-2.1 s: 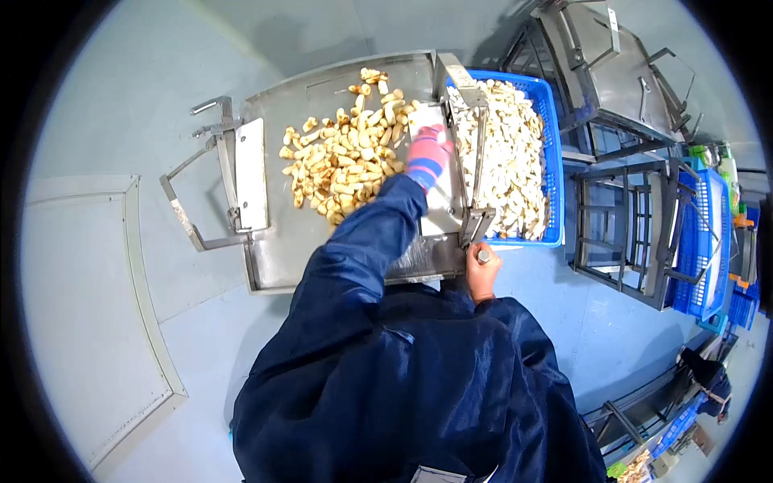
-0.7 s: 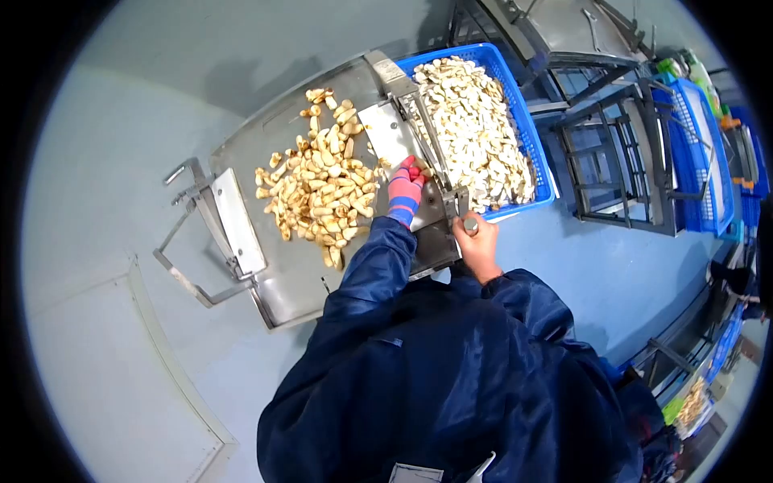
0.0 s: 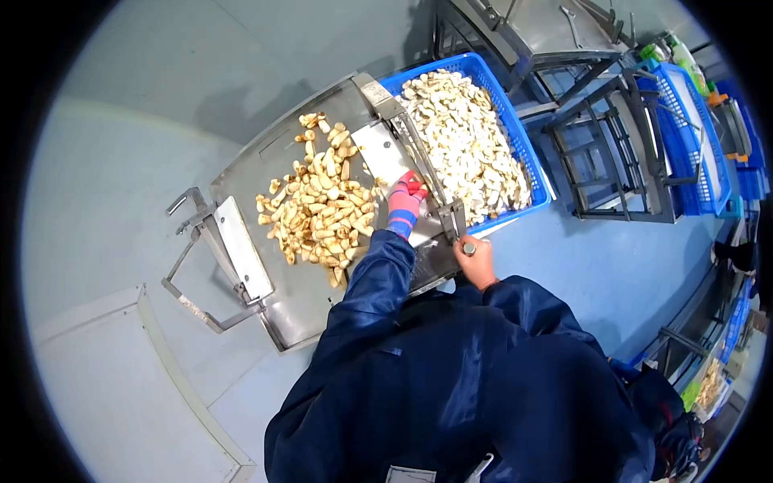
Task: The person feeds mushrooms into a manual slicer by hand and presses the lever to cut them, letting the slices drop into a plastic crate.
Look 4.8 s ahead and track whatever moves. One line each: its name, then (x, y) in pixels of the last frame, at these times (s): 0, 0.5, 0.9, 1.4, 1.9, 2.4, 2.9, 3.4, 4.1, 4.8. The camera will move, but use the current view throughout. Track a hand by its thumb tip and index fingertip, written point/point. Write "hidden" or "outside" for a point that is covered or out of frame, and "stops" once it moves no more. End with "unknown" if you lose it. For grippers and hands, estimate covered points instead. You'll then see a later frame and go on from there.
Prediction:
small king oyster mushroom: (422, 182) (422, 181) (424, 181) (437, 160) hidden hidden hidden hidden hidden hidden
small king oyster mushroom: hidden hidden hidden hidden (339, 146) (420, 184) (417, 178) (419, 178) (415, 179) hidden
left hand: (421, 192)/(413, 173) (425, 191)/(417, 172) (421, 188)/(418, 172) (435, 168)/(436, 158) (352, 159)/(348, 152) (417, 187)/(411, 186) (417, 185)/(412, 179) (418, 181)/(417, 176) (410, 183)/(412, 178) (316, 219)/(308, 207)

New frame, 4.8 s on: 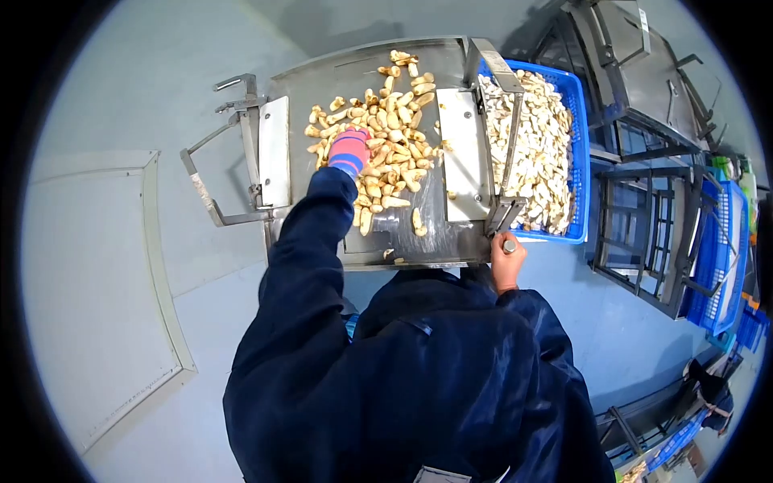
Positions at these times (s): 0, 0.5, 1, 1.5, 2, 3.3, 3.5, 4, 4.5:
small king oyster mushroom: (355, 127) (466, 153) (483, 164) (485, 162) (486, 160) (487, 156) (488, 157) (491, 158) hidden
left hand: (367, 153)/(365, 138) (469, 163)/(463, 152) (483, 170)/(479, 155) (484, 173)/(481, 156) (482, 170)/(484, 154) (482, 163)/(481, 151) (482, 163)/(481, 153) (492, 152)/(493, 151) (399, 138)/(401, 132)

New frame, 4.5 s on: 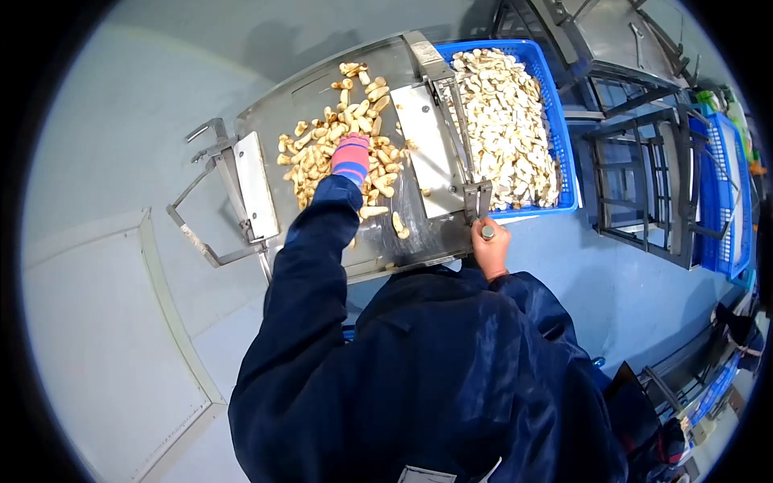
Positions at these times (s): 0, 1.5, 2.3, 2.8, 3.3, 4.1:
small king oyster mushroom: (355, 133) (452, 156) (453, 152) (456, 151) (457, 140) hidden
left hand: (363, 149)/(364, 142) (452, 166)/(445, 148) (448, 165)/(449, 146) (453, 165)/(454, 147) (458, 152)/(458, 141) (448, 156)/(445, 143)

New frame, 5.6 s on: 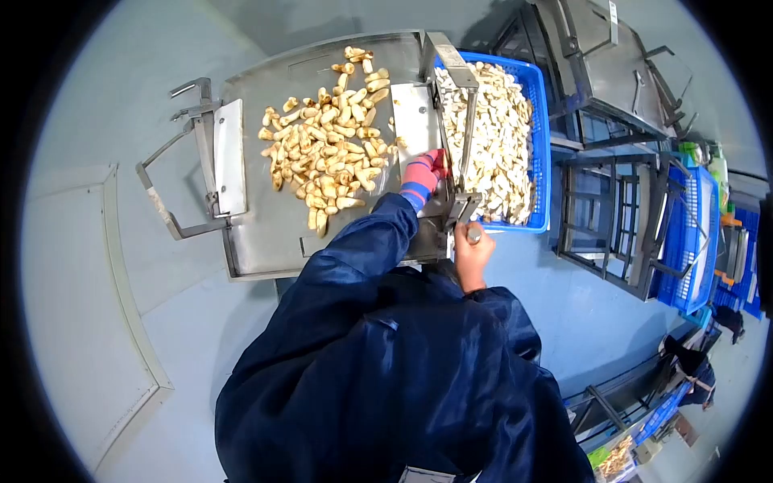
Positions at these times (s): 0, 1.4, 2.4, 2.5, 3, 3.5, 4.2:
small king oyster mushroom: hidden (442, 160) (442, 161) (446, 161) (455, 142) hidden hidden
small king oyster mushroom: hidden hidden hidden hidden hidden (412, 143) (440, 162)
left hand: (440, 170)/(443, 150) (433, 167)/(440, 147) (439, 163)/(440, 156) (439, 164)/(439, 158) (451, 147)/(449, 140) (422, 143)/(414, 142) (437, 169)/(434, 155)

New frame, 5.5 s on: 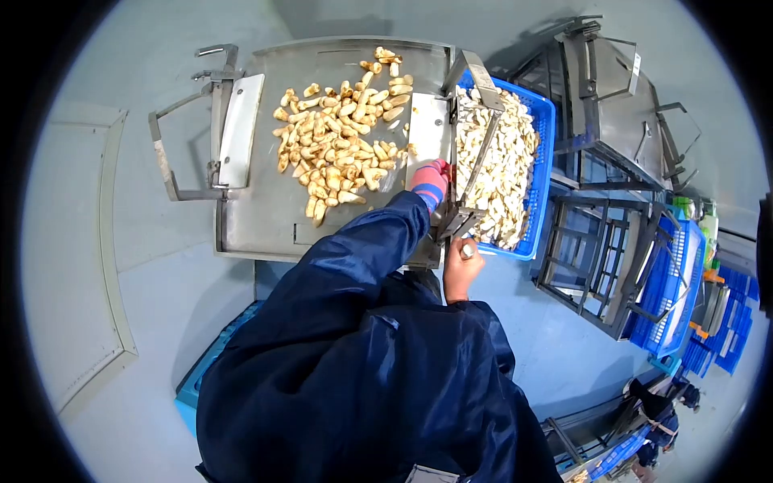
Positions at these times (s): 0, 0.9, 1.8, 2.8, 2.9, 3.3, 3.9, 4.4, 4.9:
pile of whole mushrooms: (337, 139) (337, 139) (337, 139) (337, 139) (337, 139) (337, 139) (337, 141) (373, 143) (373, 131)
small king oyster mushroom: hidden (361, 101) (446, 172) (450, 174) (450, 174) (451, 176) hidden hidden hidden
left hand: (445, 174)/(445, 167) (362, 116)/(362, 108) (444, 173)/(442, 164) (443, 180)/(448, 170) (442, 177)/(446, 167) (447, 178)/(448, 170) (304, 140)/(294, 130) (378, 207)/(374, 192) (401, 212)/(400, 200)
right hand: (455, 239)/(456, 253) (452, 243)/(453, 255) (446, 245)/(460, 237) (453, 241)/(453, 256) stops

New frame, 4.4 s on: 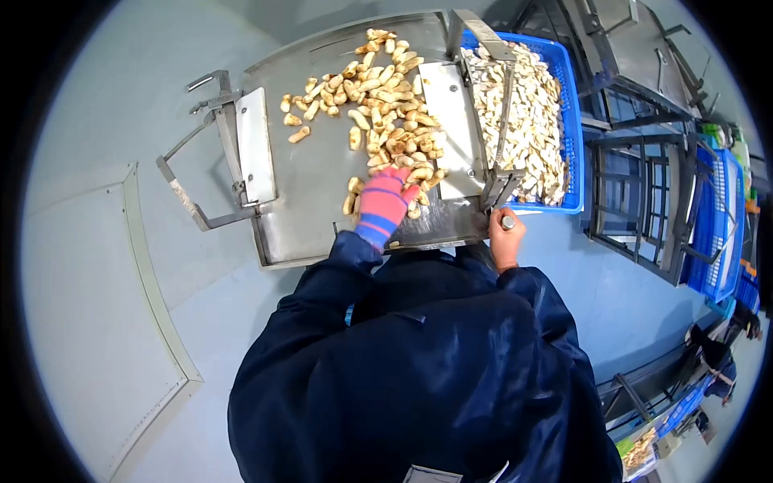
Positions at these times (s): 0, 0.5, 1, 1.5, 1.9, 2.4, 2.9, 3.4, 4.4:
small king oyster mushroom: hidden (433, 182) (472, 128) (475, 132) (478, 132) (480, 133) hidden hidden hidden
left hand: (412, 188)/(404, 173) (437, 189)/(433, 176) (469, 135)/(466, 122) (469, 138)/(468, 123) (474, 137)/(472, 126) (472, 141)/(471, 127) (474, 131)/(473, 112) (473, 138)/(465, 117) (474, 148)/(467, 129)

